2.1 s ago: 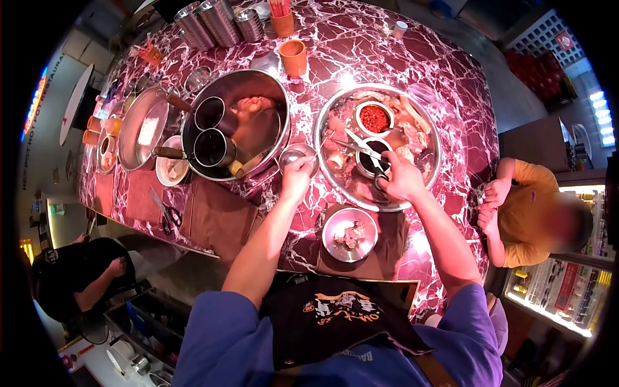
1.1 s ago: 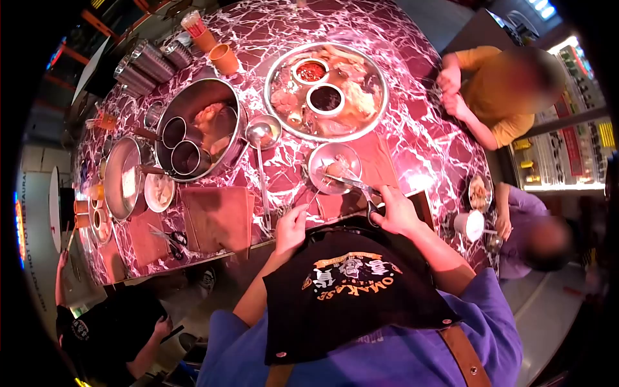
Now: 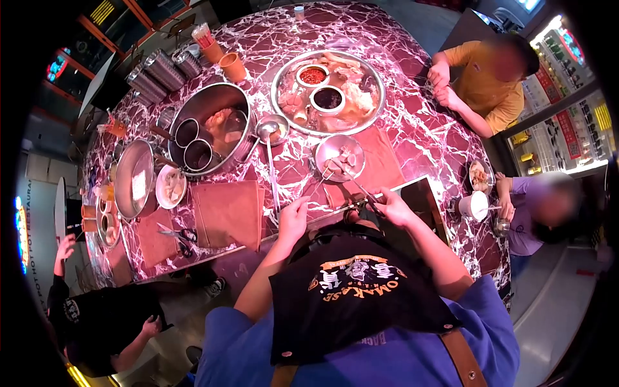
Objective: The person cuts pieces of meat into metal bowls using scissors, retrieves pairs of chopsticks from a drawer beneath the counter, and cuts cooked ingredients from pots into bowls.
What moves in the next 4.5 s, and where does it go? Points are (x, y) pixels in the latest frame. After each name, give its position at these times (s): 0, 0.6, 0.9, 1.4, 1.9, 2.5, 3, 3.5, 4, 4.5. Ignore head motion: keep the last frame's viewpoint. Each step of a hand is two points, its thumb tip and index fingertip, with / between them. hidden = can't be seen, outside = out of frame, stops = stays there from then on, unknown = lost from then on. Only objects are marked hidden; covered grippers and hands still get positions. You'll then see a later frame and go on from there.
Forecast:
black-handled kitchen scissors: (360, 188) (358, 185) (356, 185) (355, 183) (360, 179) (362, 180) (364, 182) (365, 184) (370, 180) (375, 176)
thin metal skewer: (316, 187) (315, 183) (320, 182) (316, 184) (312, 186) (318, 182) (318, 185) (313, 183) (313, 179) (318, 159)
left hand: (306, 203)/(307, 197) (306, 198)/(307, 192) (308, 200)/(310, 195) (298, 201)/(299, 198) (300, 199)/(302, 195) (306, 196)/(307, 191) (305, 203)/(307, 193) (297, 197)/(300, 188) (300, 191)/(301, 187) (290, 179)/(289, 178)
right hand: (372, 206)/(369, 196) (368, 204)/(366, 198) (365, 201)/(364, 196) (367, 197)/(367, 191) (370, 205)/(372, 185) (375, 203)/(374, 187) (372, 203)/(376, 183) (374, 193)/(372, 186) (392, 204)/(389, 183) (390, 199)/(391, 179)

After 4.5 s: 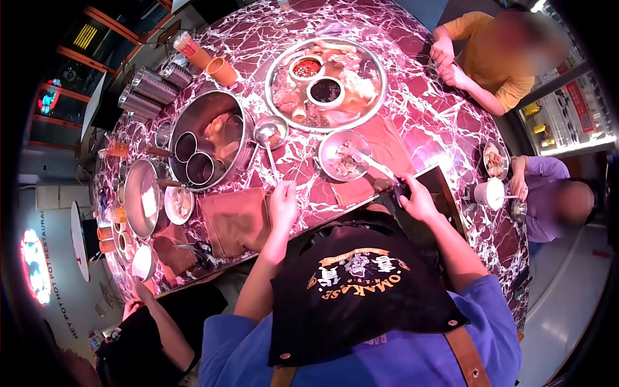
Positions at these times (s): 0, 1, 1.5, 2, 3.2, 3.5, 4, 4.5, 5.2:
black-handled kitchen scissors: (383, 171) (378, 116) (370, 104) (353, 120) (379, 139) stops
small metal bowl of meat pieces: (344, 155) (344, 155) (344, 155) (344, 155) (344, 155) (344, 155) (344, 155) (344, 157) (296, 185)
thin metal skewer: (321, 160) (327, 120) hidden hidden hidden hidden hidden hidden hidden
left hand: (294, 185)/(294, 183) (308, 132)/(310, 131) (308, 143)/(309, 138) (303, 170)/(303, 162) (321, 256)/(322, 256) (248, 237)/(240, 229) (258, 213)/(244, 199) unknown
right hand: (400, 196)/(400, 175) (398, 121)/(397, 116) (395, 108)/(386, 101) (371, 131)/(360, 117) (386, 230)/(393, 236) (372, 200)/(372, 210) (345, 229)/(350, 235) (370, 171)/(367, 173) (317, 195)/(319, 193)

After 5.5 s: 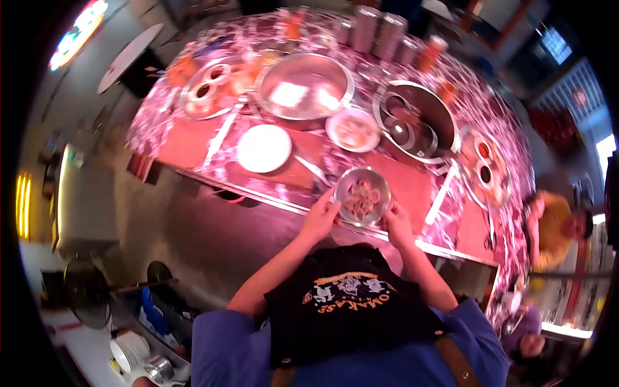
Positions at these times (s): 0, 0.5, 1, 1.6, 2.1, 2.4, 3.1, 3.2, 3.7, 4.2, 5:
small metal bowl of meat pieces: (362, 196) (223, 192) (188, 150) (221, 75) (239, 64) (243, 59) (247, 56) (247, 56) (250, 54) (212, 89) (187, 133)
small brass tongs: hidden hidden hidden (274, 48) (273, 50) (274, 45) (292, 38) (303, 46) (277, 41) (274, 58) (272, 59)
squeeze bottle of orange oil: (255, 70) (255, 70) (255, 70) (255, 70) (255, 70) (255, 70) (255, 70) (255, 70) (255, 70) (255, 70) (196, 135)
left hand: (339, 203)/(334, 187) (210, 210)/(206, 198) (177, 158)/(177, 154) (207, 78)/(208, 75) (225, 66)/(227, 63) (229, 61)/(232, 57) (233, 59)/(234, 56) (233, 59)/(235, 55) (235, 57)/(237, 54) (198, 92)/(200, 91) (142, 149)/(146, 148)
right hand: (382, 212)/(384, 211) (273, 108)/(275, 108) (273, 46)/(283, 38) (272, 42)/(272, 41) (273, 40)/(274, 41) (269, 36)/(270, 33) (288, 29)/(290, 29) (302, 38)/(305, 37) (274, 32)/(276, 31) (274, 50)/(276, 39) (192, 120)/(201, 119)

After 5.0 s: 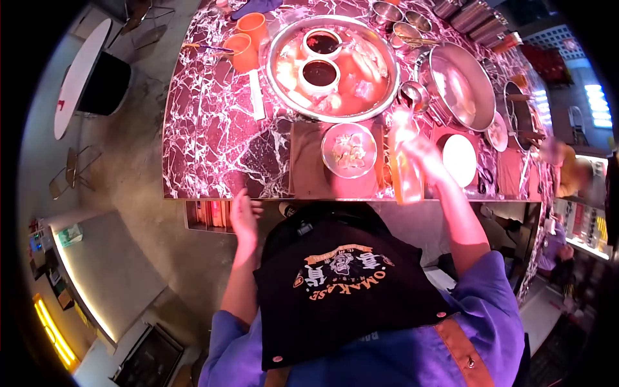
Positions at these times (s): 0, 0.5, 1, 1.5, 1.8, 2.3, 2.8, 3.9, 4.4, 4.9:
small metal bowl of meat pieces: (349, 150) (349, 150) (349, 150) (349, 150) (349, 150) (347, 146) (321, 84) (311, 56) (317, 54) (312, 61)
squeeze bottle of orange oil: (405, 163) (395, 191) (432, 64) (422, 55) stops
small metal sauce ladle: hidden hidden hidden hidden (334, 44) (332, 43) (339, 37) (341, 25) (343, 30) (335, 26)
left hand: (245, 197)/(246, 189) (208, 216)/(210, 209) (216, 215)/(216, 208) (266, 192)/(264, 185) (322, 162)/(320, 153) (326, 155)/(324, 139) (305, 99)/(300, 89) (301, 71)/(297, 65) (304, 70)/(301, 63) (300, 81)/(294, 73)
right hand: (404, 144)/(401, 137) (374, 185)/(386, 178) (432, 59)/(445, 58) (411, 60)/(428, 58) (338, 35)/(337, 39) (344, 33)/(341, 37) (358, 27)/(352, 30) (371, 15)/(365, 17) (376, 35)/(369, 32) (356, 38)/(352, 34)

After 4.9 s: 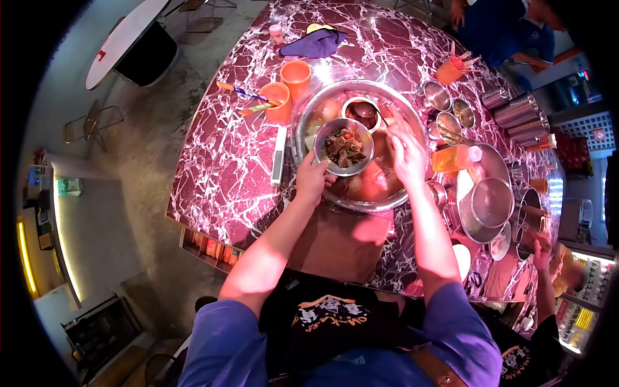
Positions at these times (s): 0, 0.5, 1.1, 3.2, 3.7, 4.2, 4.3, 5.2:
small metal bowl of meat pieces: (343, 147) (302, 236) (349, 354) (534, 302) (538, 303) hidden hidden hidden
small metal sauce ladle: (379, 116) (367, 127) hidden hidden hidden hidden hidden hidden
left hand: (326, 161)/(323, 148) (284, 247)/(284, 229) (329, 335)/(341, 324) (500, 297)/(499, 297) (446, 328)/(443, 324) (407, 358)/(405, 358) (395, 368)/(391, 368) (304, 368)/(305, 370)
right hand: (396, 138)/(393, 132) (371, 125)/(363, 126) (359, 364)/(357, 359) (527, 304)/(527, 304) (527, 305)/(526, 305) (447, 335)/(446, 332) (441, 337)/(440, 335) (425, 300)/(419, 307)

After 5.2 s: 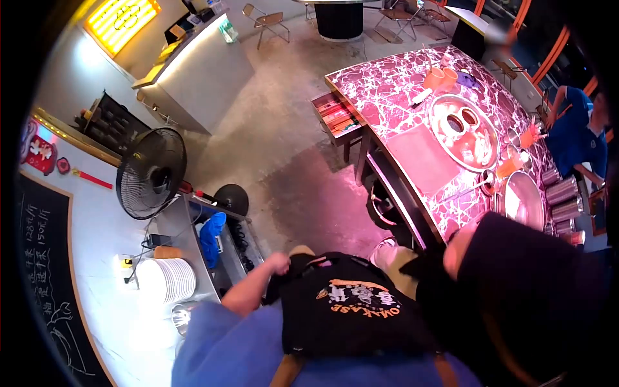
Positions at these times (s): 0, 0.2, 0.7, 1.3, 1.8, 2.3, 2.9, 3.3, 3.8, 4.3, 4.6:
chopsticks in pink patterned sleeves: hidden hidden (331, 105) (333, 110) (311, 102) (330, 101) stops
chopsticks in blue and white sleeve: hidden hidden hidden hidden hidden hidden hidden hidden (312, 94) (323, 92) (334, 107)
left hand: (290, 264)/(288, 268) (307, 175)/(305, 180) (331, 109)/(329, 112) (329, 115)/(327, 116) (310, 105)/(310, 108) (325, 104)/(324, 106) (327, 117)/(326, 120) (327, 117)/(327, 119) (304, 96)/(301, 97) (316, 92)/(317, 98) (327, 109)/(330, 112)
right hand: (464, 234)/(457, 237) (471, 236)/(467, 238) (414, 260)/(412, 263) (347, 187)/(346, 189) (345, 165)/(345, 168) (337, 153)/(337, 154) (279, 208)/(277, 211) (307, 154)/(306, 157) (341, 128)/(346, 133) stops

